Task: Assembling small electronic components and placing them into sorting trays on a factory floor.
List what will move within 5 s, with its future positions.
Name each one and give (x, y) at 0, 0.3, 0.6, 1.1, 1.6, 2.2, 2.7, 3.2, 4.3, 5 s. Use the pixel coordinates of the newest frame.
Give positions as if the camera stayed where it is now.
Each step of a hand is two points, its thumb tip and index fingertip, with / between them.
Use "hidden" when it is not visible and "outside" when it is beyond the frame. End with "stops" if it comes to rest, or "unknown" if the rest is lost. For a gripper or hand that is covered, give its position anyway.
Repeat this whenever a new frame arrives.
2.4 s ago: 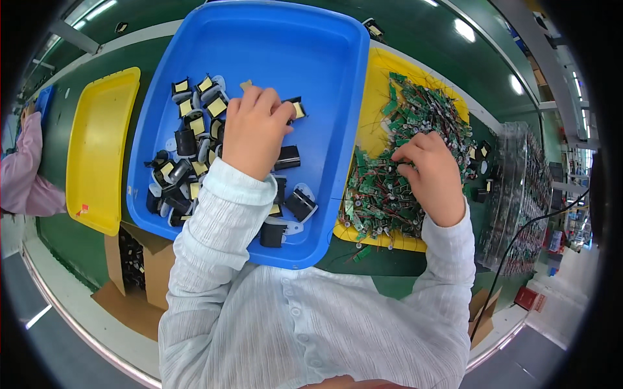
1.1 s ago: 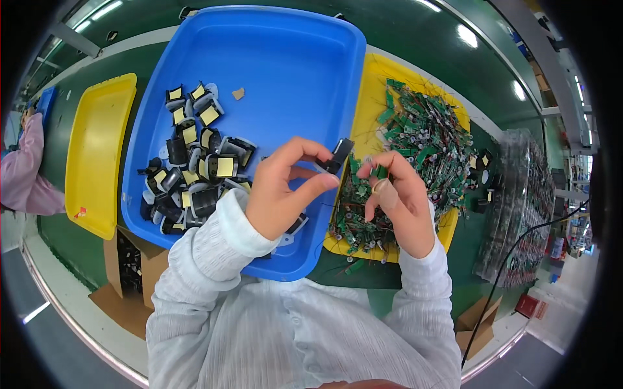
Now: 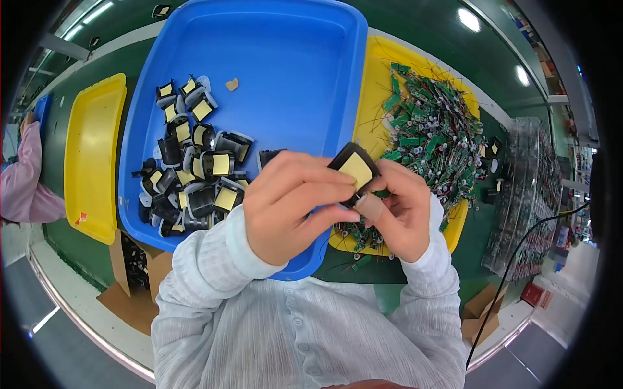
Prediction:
black plastic housing with yellow pad: (353, 170) (353, 181) (348, 156) (343, 177) (356, 194) (360, 203) (363, 206) (361, 212) (348, 187) (404, 20)
small green circuit board with wires: hidden hidden (368, 177) (367, 183) (368, 188) (360, 199) (357, 201) (356, 208) (357, 194) hidden
left hand: (348, 216)/(341, 190) (350, 229)/(347, 203) (344, 192)/(333, 160) (333, 182)/(347, 144) (338, 185)/(347, 164) (348, 204)/(351, 171) (347, 209)/(350, 173) (345, 215)/(350, 177) (341, 198)/(355, 150) (277, 167)/(264, 140)
right hand: (357, 199)/(365, 196) (359, 207)/(362, 205) (357, 194)/(369, 163) (375, 192)/(383, 179) (373, 195)/(382, 182) (368, 209)/(371, 203) (365, 209)/(365, 206) (364, 216)/(364, 212) (378, 189)/(365, 189) (429, 39)/(428, 34)

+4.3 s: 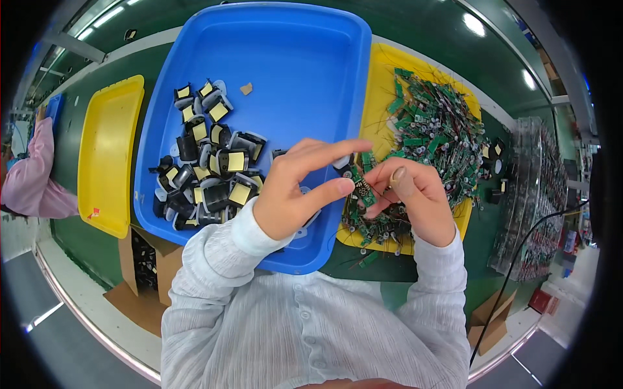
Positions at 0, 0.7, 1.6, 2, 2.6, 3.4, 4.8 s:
black plastic housing with yellow pad: (349, 167) (403, 27) (362, 27) (362, 27) (362, 27) hidden hidden
black plastic housing with yellow pad: (279, 156) (279, 156) (315, 143) (318, 127) (351, 155) (354, 156) (329, 142)
small green circuit board with wires: hidden hidden hidden (389, 142) (371, 178) hidden (350, 169)
left hand: (347, 189)/(359, 147) (288, 166)/(276, 140) (326, 158)/(321, 132) (322, 149)/(322, 124) (336, 181)/(345, 157) (348, 192)/(348, 171) (335, 175)/(323, 141)
right hand: (381, 181)/(368, 183) (429, 44)/(428, 40) (370, 170)/(380, 158) (391, 150)/(385, 142) (357, 180)/(361, 181) (358, 185)/(354, 175) (358, 178)/(354, 170)

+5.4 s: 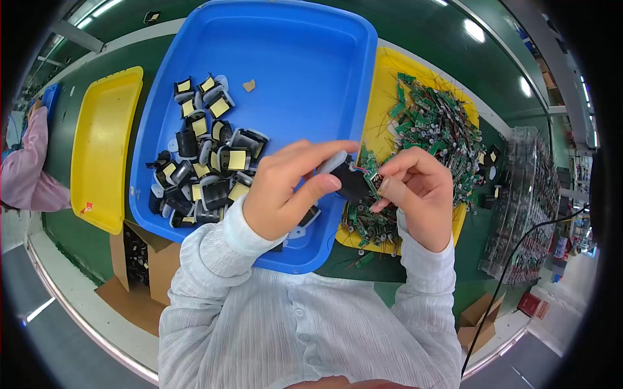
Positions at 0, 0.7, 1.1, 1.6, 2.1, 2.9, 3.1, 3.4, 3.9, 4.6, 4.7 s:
black plastic housing with yellow pad: (349, 178) (349, 189) (350, 181) (352, 177) (331, 166) (398, 31) (390, 29) stops
black plastic housing with yellow pad: (235, 159) (235, 159) (235, 159) (235, 159) (235, 159) (235, 159) (235, 159) (235, 159) (235, 159) (269, 162) (284, 157)
small green circuit board with wires: (372, 180) (369, 192) (363, 189) (358, 192) (365, 167) hidden hidden hidden hidden hidden hidden
left hand: (338, 181)/(349, 148) (356, 207)/(349, 168) (357, 201)/(358, 148) (343, 194)/(364, 139) (353, 169)/(359, 133) outside/(359, 384) outside/(364, 357) outside outside (273, 175)/(273, 153) (287, 169)/(288, 144)
right hand: (381, 185)/(382, 171) (378, 196)/(382, 189) (366, 200)/(368, 193) (367, 202)/(370, 192) (374, 176)/(366, 155) (421, 44)/(422, 38) (427, 47)/(426, 30) (464, 369)/(442, 366) outside (450, 176)/(452, 161) (446, 171)/(448, 158)

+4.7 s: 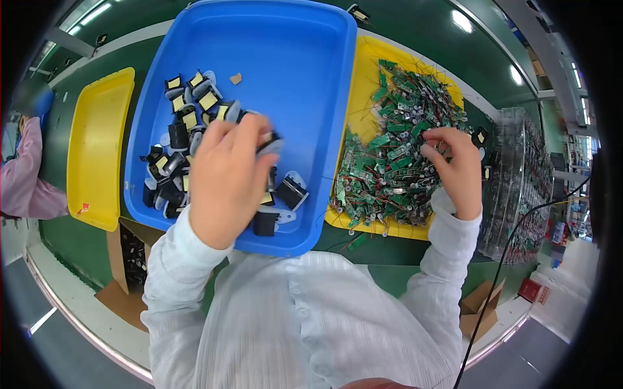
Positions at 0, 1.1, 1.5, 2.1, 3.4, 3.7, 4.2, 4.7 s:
black plastic housing with yellow pad: (269, 143) (356, 132) (362, 134) (354, 131) (349, 126) (336, 137) (346, 146) (348, 146)
small green circuit board with wires: hidden (378, 155) hidden hidden (364, 151) (355, 156) (363, 149) (361, 149)
left hand: (272, 155)/(271, 129) (350, 164)/(353, 135) (353, 170)/(356, 143) (347, 172)/(354, 146) (347, 155)/(340, 126) (337, 158)/(335, 128) (343, 153)/(349, 122) (344, 155)/(346, 126)
right hand: (432, 150)/(433, 137) (376, 158)/(379, 154) (367, 160)/(373, 159) (364, 156)/(372, 154) (372, 146)/(367, 136) (366, 161)/(358, 144) (375, 154)/(376, 147) (373, 145)/(375, 138)

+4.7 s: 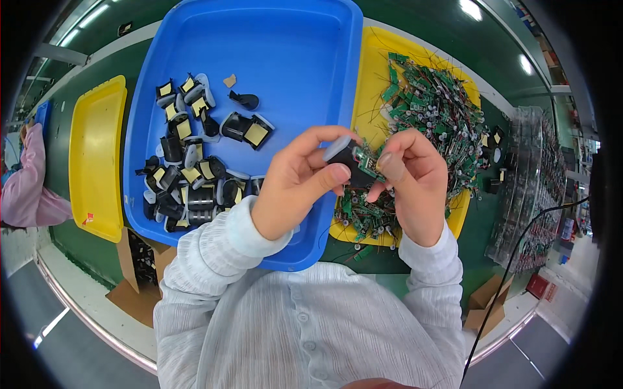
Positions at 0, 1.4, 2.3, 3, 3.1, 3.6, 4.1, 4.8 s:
black plastic housing with yellow pad: (350, 162) (349, 149) (351, 170) (365, 1) stops
black plastic housing with yellow pad: (235, 125) (235, 125) (235, 125) (260, 117) (265, 115) (291, 107) (302, 109) (345, 152)
small green circuit board with wires: (367, 162) (354, 166) hidden hidden hidden hidden hidden hidden
small green circuit board with wires: hidden hidden hidden hidden hidden hidden (433, 86) (384, 158)
left hand: (347, 170)/(351, 135) (354, 172)/(355, 109) (355, 193)/(370, 147) (266, 115)/(248, 111) (263, 116)/(244, 114) (307, 121)/(288, 90) (321, 126)/(297, 95) (345, 180)/(340, 152)
right hand: (380, 159)/(383, 151) (364, 177)/(368, 164) (385, 190)/(383, 181) (414, 9)/(417, 4) (412, 19)/(412, 11) (457, 98)/(460, 86) (431, 89)/(436, 80) (367, 155)/(376, 146)

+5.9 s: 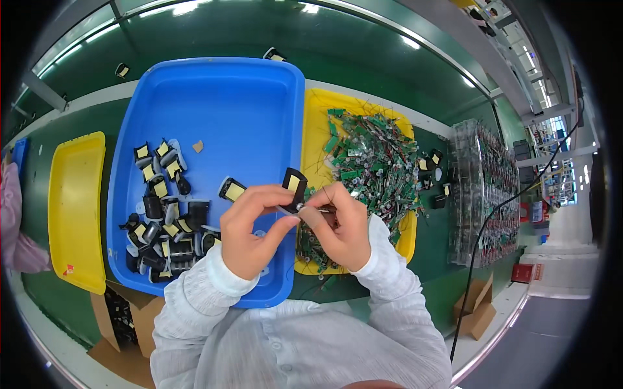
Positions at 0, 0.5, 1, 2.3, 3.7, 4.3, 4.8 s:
black plastic housing with yellow pad: (293, 191) (296, 190) (289, 197) (291, 197) (289, 203) (280, 201) (291, 217)
small green circuit board with wires: (317, 210) hidden hidden (327, 215) (302, 216) (288, 210) (311, 211)
left hand: (294, 217)/(289, 196) (288, 214)/(286, 192) (281, 216)/(276, 197) (290, 219)/(288, 202) (283, 211)/(289, 197) (273, 216)/(273, 199) (281, 210)/(294, 181)
right hand: (305, 212)/(312, 207) (300, 205)/(307, 200) (292, 211)/(301, 203) (302, 213)/(316, 210) (294, 224)/(301, 207) (297, 224)/(299, 207) (318, 222)/(323, 207)

